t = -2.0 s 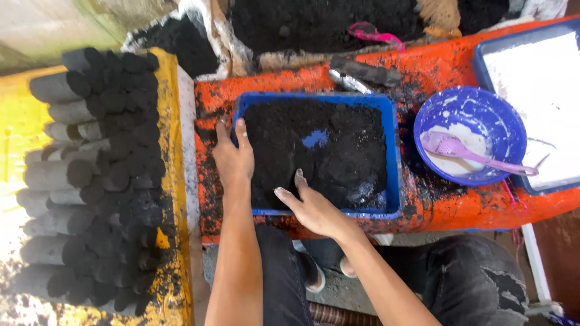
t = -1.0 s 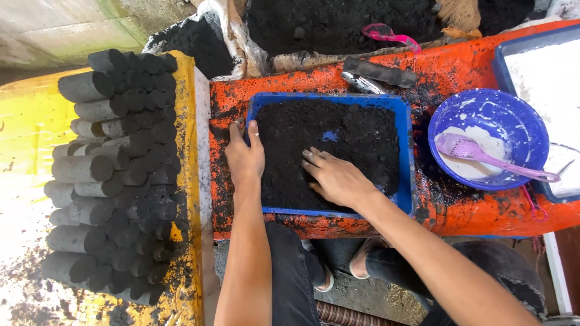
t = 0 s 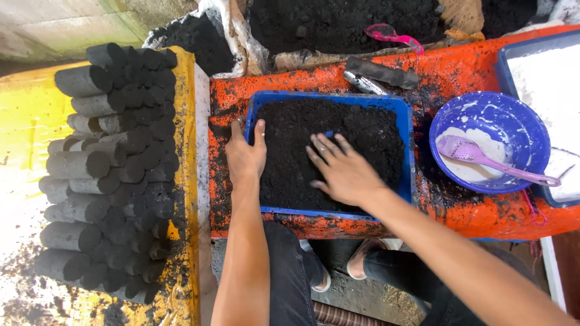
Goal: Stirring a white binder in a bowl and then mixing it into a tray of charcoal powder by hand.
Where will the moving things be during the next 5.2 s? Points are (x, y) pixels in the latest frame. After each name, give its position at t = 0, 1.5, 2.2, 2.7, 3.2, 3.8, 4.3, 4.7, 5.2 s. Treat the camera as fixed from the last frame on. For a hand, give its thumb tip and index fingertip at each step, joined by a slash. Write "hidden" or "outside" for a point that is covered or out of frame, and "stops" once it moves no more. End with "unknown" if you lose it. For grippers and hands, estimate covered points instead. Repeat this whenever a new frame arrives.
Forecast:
right hand: (313, 186)/(307, 153) (305, 202)/(308, 153) (311, 198)/(306, 164) (326, 196)/(331, 197) (336, 197)/(341, 201) (292, 131)/(311, 113) (283, 153)/(310, 137) (278, 163)/(297, 149) (285, 163)/(302, 175)

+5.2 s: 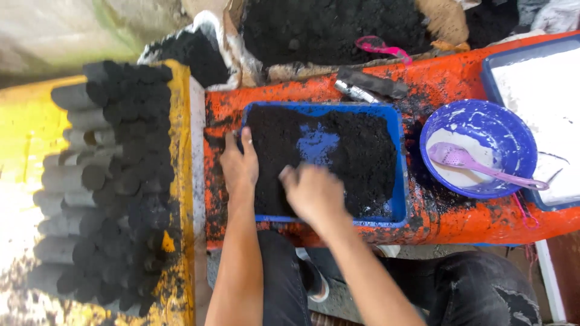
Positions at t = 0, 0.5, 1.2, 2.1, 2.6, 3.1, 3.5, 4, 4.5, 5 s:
left hand: (244, 127)/(237, 135) (243, 128)/(239, 136) (239, 127)/(215, 116) (393, 173)/(385, 132) (375, 169)/(385, 147) (365, 167)/(375, 154) (364, 163)/(373, 155) (357, 166)/(357, 153) (342, 182)/(344, 159) (351, 162)/(347, 157)
right hand: (279, 171)/(297, 183) (277, 135)/(285, 122) (306, 138)/(316, 114) (519, 140)/(520, 128) (501, 162)/(517, 144) (530, 160)/(542, 145) (526, 157)/(536, 140) (386, 180)/(382, 158) (380, 171)/(373, 169) (384, 179)/(380, 164)

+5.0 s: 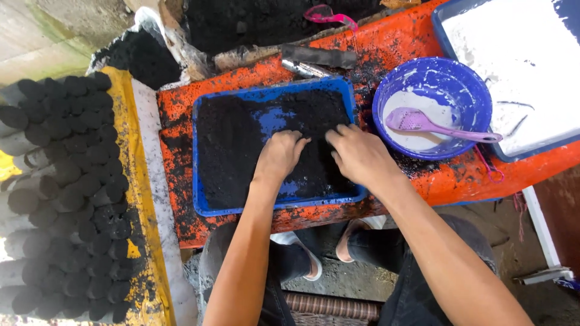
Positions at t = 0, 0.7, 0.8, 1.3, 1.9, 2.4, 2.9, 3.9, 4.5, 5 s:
left hand: (304, 142)/(301, 137) (306, 163)/(307, 145) (307, 161)/(306, 141) (306, 161)/(307, 136) (307, 163)/(307, 137) (308, 154)/(309, 142) (311, 154)/(314, 133) (307, 142)/(307, 134) (305, 164)/(304, 149) (310, 151)/(299, 155)
right hand: (335, 155)/(330, 140) (337, 191)/(333, 166) (336, 183)/(334, 168) (331, 186)/(335, 162) (333, 183)/(334, 179) (337, 174)/(336, 172) (319, 160)/(315, 123) (319, 151)/(319, 136) (325, 159)/(325, 152) (322, 147)/(326, 145)

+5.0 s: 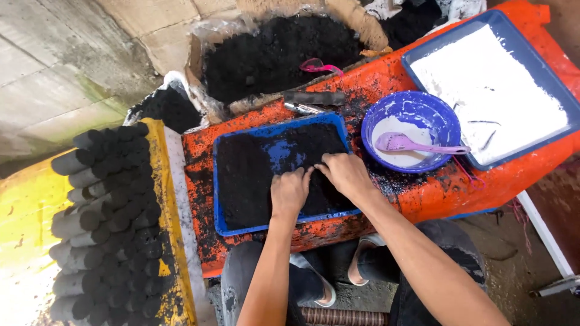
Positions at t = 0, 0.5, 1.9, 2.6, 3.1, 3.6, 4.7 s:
left hand: (312, 172)/(303, 176) (302, 183)/(306, 159) (314, 136)/(313, 132) (306, 143)/(304, 137) (306, 143)/(303, 140) (312, 146)/(312, 141) (313, 182)/(313, 161)
right hand: (321, 168)/(325, 166) (312, 210)/(309, 168) (323, 152)/(322, 139) (324, 151)/(323, 139) (327, 152)/(324, 139) (328, 150)/(326, 136) (326, 169)/(319, 159)

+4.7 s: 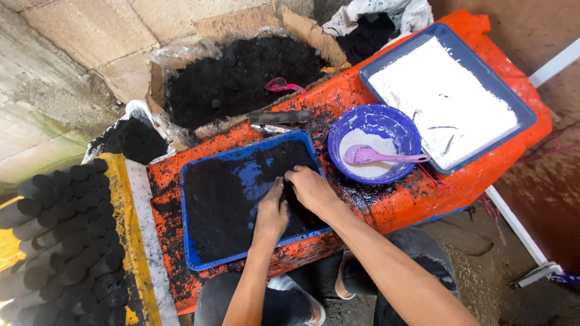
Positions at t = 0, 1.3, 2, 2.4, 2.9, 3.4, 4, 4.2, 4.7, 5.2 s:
left hand: (284, 202)/(281, 180) (281, 195)/(280, 187) (284, 190)/(277, 189) (229, 187)/(226, 179) (215, 191)/(194, 176) (222, 211)/(196, 176) (222, 208)/(196, 178) (222, 208)/(197, 178) (223, 206)/(198, 177) (220, 195)/(225, 184)
right hand: (295, 187)/(288, 177) (293, 185)/(291, 180) (286, 181)/(284, 172) (244, 243)/(238, 198) (237, 221)/(235, 208) (260, 209)/(261, 208) (245, 234)/(230, 219) (257, 221)/(239, 205) (269, 227)/(274, 228) (243, 193)/(241, 172)

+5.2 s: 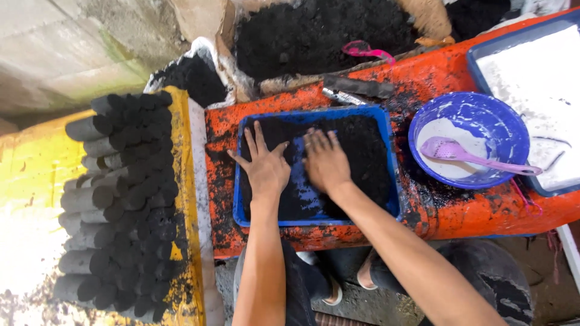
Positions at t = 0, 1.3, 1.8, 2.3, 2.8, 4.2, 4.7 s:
black charcoal powder mixture: (315, 168) (313, 170) (314, 168) (317, 181) (305, 138) (315, 166) (312, 165)
left hand: (281, 158)/(288, 147) (336, 166)/(328, 141) (340, 179)/(339, 163) (343, 186)/(351, 170) (329, 181)/(330, 164) (346, 164)/(342, 154) (343, 168)/(340, 158)
right hand: (305, 161)/(305, 137) (347, 168)/(346, 141) (359, 177)/(350, 156) (324, 106)/(328, 109) (348, 138)/(358, 137) (372, 173)/(370, 170) (358, 177)/(358, 168)

